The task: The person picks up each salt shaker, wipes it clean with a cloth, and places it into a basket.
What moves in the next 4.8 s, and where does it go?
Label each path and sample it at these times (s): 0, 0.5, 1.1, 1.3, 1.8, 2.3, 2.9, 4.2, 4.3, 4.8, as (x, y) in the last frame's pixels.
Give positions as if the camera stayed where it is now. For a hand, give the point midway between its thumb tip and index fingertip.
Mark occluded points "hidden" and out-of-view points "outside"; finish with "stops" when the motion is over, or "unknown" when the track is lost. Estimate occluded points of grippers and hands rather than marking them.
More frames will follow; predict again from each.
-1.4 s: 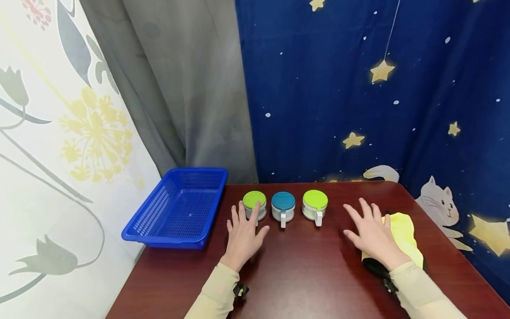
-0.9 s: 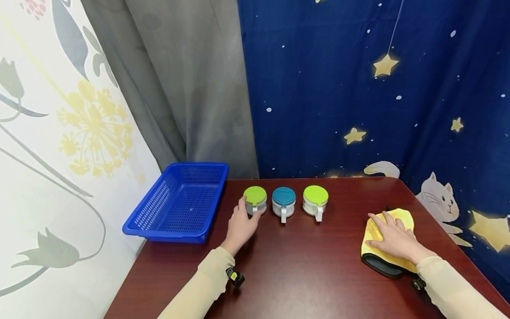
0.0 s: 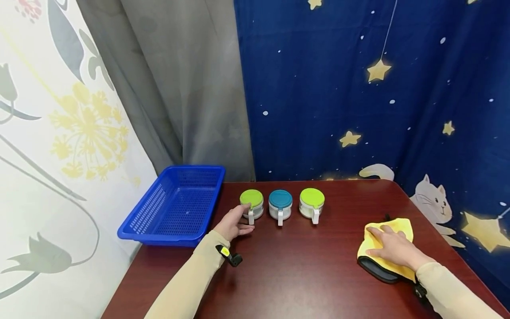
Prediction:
salt jar with green lid: (252, 203) (252, 205) (249, 207) (248, 207) (253, 213) (258, 213) stops
yellow cleaning cloth: (386, 251) (376, 248) (358, 255) (349, 250) (313, 245) (285, 243) (277, 245) (280, 241) (280, 241) (280, 248)
right hand: (363, 242) (360, 240) (343, 237) (333, 234) (298, 230) (270, 226) (264, 235) (267, 228) (267, 228) (267, 236)

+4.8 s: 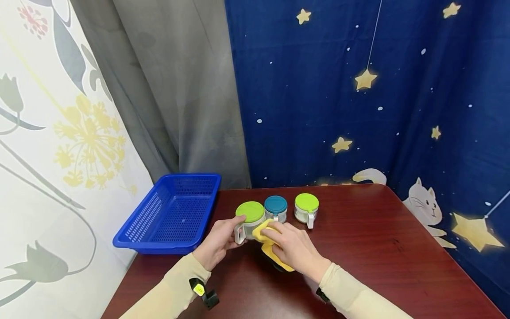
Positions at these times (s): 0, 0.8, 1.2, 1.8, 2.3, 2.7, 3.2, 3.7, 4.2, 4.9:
yellow cleaning cloth: (271, 245) (268, 243) (269, 237) (271, 236) (271, 237) (271, 244) (272, 237) (271, 237) (274, 249) (287, 243)
right hand: (262, 239) (261, 237) (263, 229) (265, 231) (266, 238) (266, 244) (268, 232) (267, 234) (269, 246) (278, 230)

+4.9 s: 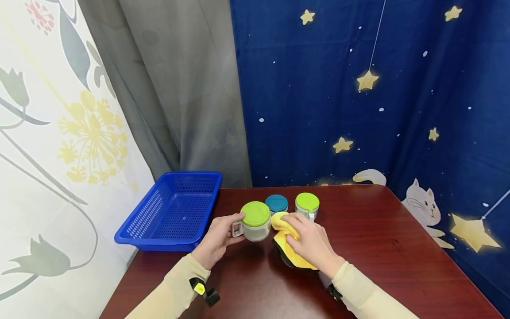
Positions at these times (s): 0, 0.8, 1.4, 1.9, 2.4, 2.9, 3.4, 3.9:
salt jar with green lid: (256, 220) (259, 221) (261, 220) (261, 224) (263, 225) stops
right hand: (279, 228) (277, 220) (278, 229) (280, 218) (279, 216) (279, 219) (279, 231) (279, 230)

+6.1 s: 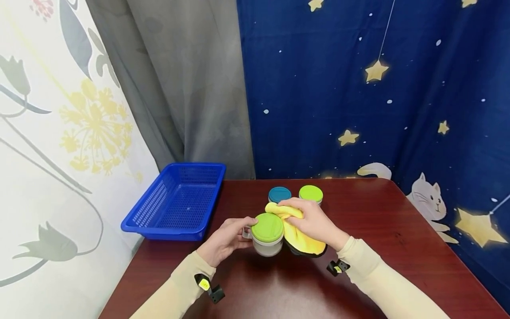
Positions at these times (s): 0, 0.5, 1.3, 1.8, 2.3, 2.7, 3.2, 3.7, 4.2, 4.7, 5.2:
salt jar with green lid: (268, 234) (269, 232) (274, 237) (271, 227) (268, 217) (270, 218) (272, 217) (276, 220) (275, 218) stops
yellow cleaning cloth: (299, 233) (301, 239) (304, 247) (301, 234) (299, 232) (294, 233) (290, 238) (297, 225) (295, 227) (289, 239) (290, 236)
left hand: (253, 224) (255, 222) (259, 225) (255, 222) (254, 213) (254, 222) (261, 221) stops
right hand: (277, 214) (277, 221) (278, 227) (283, 213) (284, 212) (282, 215) (275, 222) (284, 208) (283, 211) (271, 224) (273, 220)

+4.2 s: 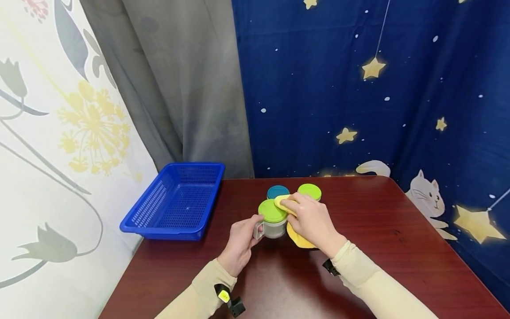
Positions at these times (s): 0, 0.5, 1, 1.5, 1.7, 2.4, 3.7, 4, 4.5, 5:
salt jar with green lid: (273, 217) (270, 218) (270, 217) (272, 218) (272, 218) (272, 225) (271, 220) (270, 225) (268, 229) (272, 223)
yellow cleaning cloth: (292, 226) (287, 238) (287, 234) (292, 226) (293, 226) (292, 235) (291, 226) (289, 235) (284, 234) (290, 221)
right hand: (280, 210) (269, 223) (271, 219) (276, 208) (276, 208) (267, 218) (272, 208) (263, 218) (258, 217) (270, 202)

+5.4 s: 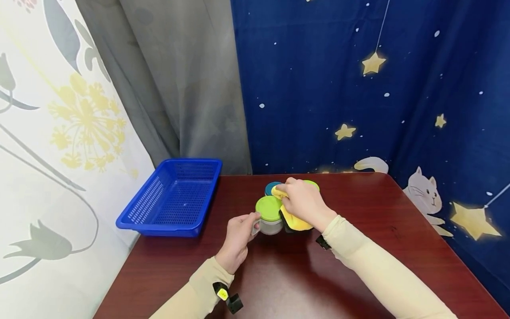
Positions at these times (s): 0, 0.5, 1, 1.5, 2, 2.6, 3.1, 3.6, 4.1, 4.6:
salt jar with green lid: (269, 214) (260, 193) (236, 173) (211, 164) (191, 165) (180, 177) (177, 179) (178, 180) (179, 180) hidden
yellow cleaning cloth: (292, 214) (297, 213) (310, 212) (322, 213) (329, 219) (335, 222) (336, 225) stops
left hand: (255, 220) (243, 196) (219, 173) (193, 162) (170, 164) (163, 174) (164, 187) unknown
right hand: (275, 195) (283, 192) (298, 192) (309, 192) (315, 197) (319, 201) stops

